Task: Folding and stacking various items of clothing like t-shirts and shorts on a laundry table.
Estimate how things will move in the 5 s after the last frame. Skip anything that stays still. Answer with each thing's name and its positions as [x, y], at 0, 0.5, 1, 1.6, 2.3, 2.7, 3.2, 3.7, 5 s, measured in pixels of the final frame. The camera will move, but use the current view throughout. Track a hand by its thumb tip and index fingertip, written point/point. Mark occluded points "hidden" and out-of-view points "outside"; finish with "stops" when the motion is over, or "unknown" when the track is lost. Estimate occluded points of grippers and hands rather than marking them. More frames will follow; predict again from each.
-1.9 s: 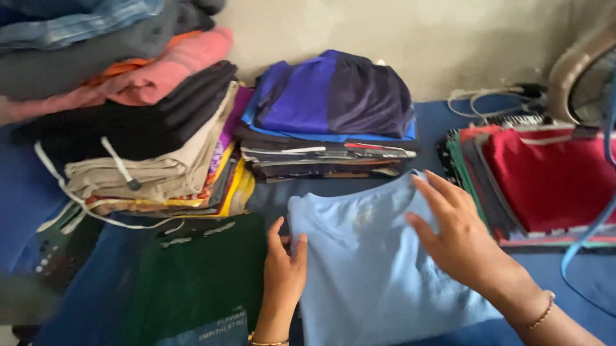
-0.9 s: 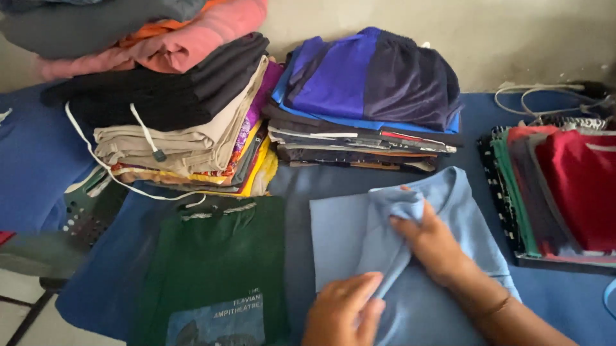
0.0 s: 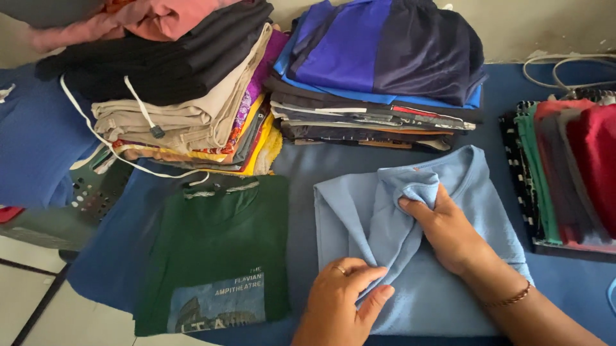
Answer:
left hand: [387, 287]/[383, 268] [364, 287]/[360, 254] [370, 296]/[386, 272] [382, 300]/[381, 269] [389, 307]/[392, 282] [383, 310]/[391, 279] [337, 287]/[303, 248] [332, 241]/[311, 213] [380, 228]/[363, 193]
right hand: [405, 199]/[404, 186] [408, 196]/[408, 184] [393, 210]/[408, 173] [395, 212]/[395, 199] [380, 236]/[393, 190] [385, 230]/[396, 192] [356, 253]/[349, 216] [441, 186]/[448, 160] [449, 185]/[461, 167]

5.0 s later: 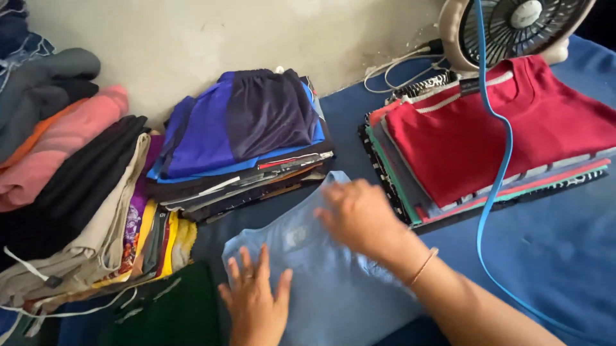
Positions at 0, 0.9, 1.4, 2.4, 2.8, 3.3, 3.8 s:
light blue t-shirt: [322, 279] [326, 268] [326, 274] [320, 276] [323, 276] [327, 274] [329, 267]
left hand: [289, 272]/[265, 247] [302, 217]/[301, 205] [307, 225]/[309, 214] [306, 222]/[303, 213] [305, 220]/[303, 212] [305, 220]/[297, 205] [300, 220]/[311, 191]
right hand: [318, 214]/[325, 192] [346, 205]/[351, 192] [328, 218]/[320, 214] [324, 229]/[322, 212] [323, 226]/[328, 216] [342, 205]/[339, 196] [332, 182]/[336, 179]

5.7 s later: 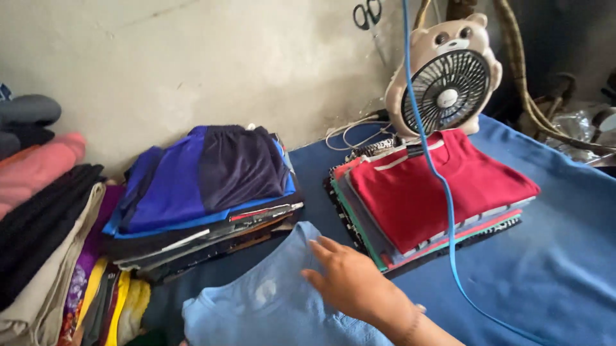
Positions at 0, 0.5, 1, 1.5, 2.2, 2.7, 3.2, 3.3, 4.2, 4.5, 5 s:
light blue t-shirt: [284, 308] [278, 289] [266, 260] [390, 180] [432, 172] [449, 166] [424, 182] [422, 187] stops
right hand: [304, 277]/[311, 245] [328, 313]/[322, 273] [337, 261]/[307, 228] [444, 144]/[427, 122] [469, 140]/[461, 132] [432, 120]/[432, 106] [413, 133]/[422, 132] [413, 133]/[425, 137] [424, 157]/[423, 149] [397, 225]/[391, 204] outside/[251, 338]

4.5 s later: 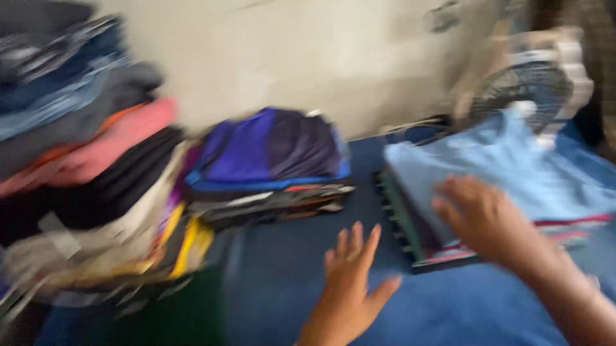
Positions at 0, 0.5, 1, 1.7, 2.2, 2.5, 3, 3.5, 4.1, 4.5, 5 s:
dark green printed t-shirt: [159, 312] [159, 312] outside [290, 316] [325, 272] [358, 294] [331, 294] [304, 305] [317, 307] [314, 301] [315, 296]
left hand: [393, 277]/[373, 227] outside outside [248, 312]/[220, 293] [264, 227]/[263, 213] [305, 256]/[299, 236] [247, 280]/[250, 261] [319, 323]/[308, 288] [321, 334]/[319, 295] [328, 291]/[316, 263] [334, 287]/[306, 252]
right hand: [436, 215]/[434, 195] [289, 324]/[285, 289] [292, 322]/[286, 292] [321, 288]/[310, 278] [361, 279]/[360, 257] [428, 326]/[419, 306] [409, 267]/[405, 269] [373, 277]/[386, 269] [393, 291]/[403, 270] [345, 263]/[345, 250] [350, 252]/[336, 237]

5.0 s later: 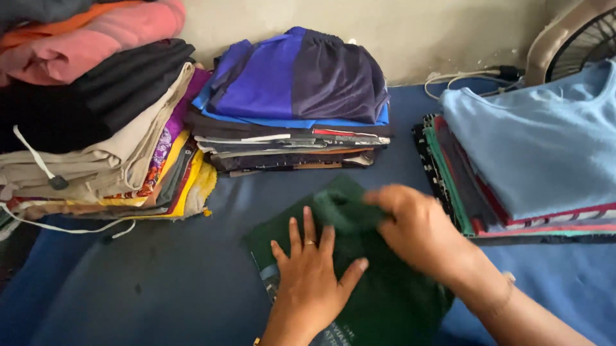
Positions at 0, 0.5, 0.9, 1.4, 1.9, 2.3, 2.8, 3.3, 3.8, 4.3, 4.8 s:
dark green printed t-shirt: [348, 267] [360, 263] [365, 259] [359, 259] [353, 260] [352, 259] [352, 262] [361, 260] [348, 264] [357, 259] [349, 263]
left hand: [365, 256]/[333, 212] [362, 253]/[328, 221] [381, 254]/[354, 203] [384, 253]/[353, 214] [366, 225]/[350, 210] [310, 217]/[311, 206] [344, 225]/[334, 204] [358, 242]/[346, 211] [327, 240]/[332, 215] [349, 230]/[332, 235] [292, 227]/[297, 208]
right hand: [385, 218]/[369, 199] [404, 235]/[416, 235] [404, 232]/[406, 212] [412, 276]/[402, 232] [379, 288]/[351, 257] [393, 253]/[401, 237] [402, 258]/[380, 227] [350, 319]/[328, 304] [388, 243]/[390, 223] [343, 292]/[327, 265] [387, 226]/[377, 216]

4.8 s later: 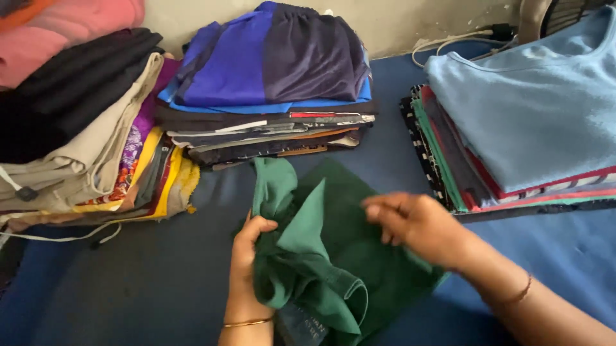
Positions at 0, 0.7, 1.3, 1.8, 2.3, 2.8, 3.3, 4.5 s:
dark green printed t-shirt: [335, 255] [328, 252] [328, 256] [327, 263] [318, 252] [310, 257] [309, 258] [342, 254]
left hand: [273, 222]/[278, 202] [286, 224]/[286, 206] [298, 224]/[289, 203] [249, 223]/[256, 219] [224, 223]/[228, 212] [219, 222]/[220, 212] [193, 235]/[197, 228] [300, 185]/[310, 163]
right hand: [372, 213]/[363, 203] [334, 218]/[308, 193] [326, 154]/[286, 168] [326, 190]/[315, 180] [356, 200]/[370, 175] [363, 197]/[368, 172] [361, 181]/[358, 174] [367, 208]/[351, 173]

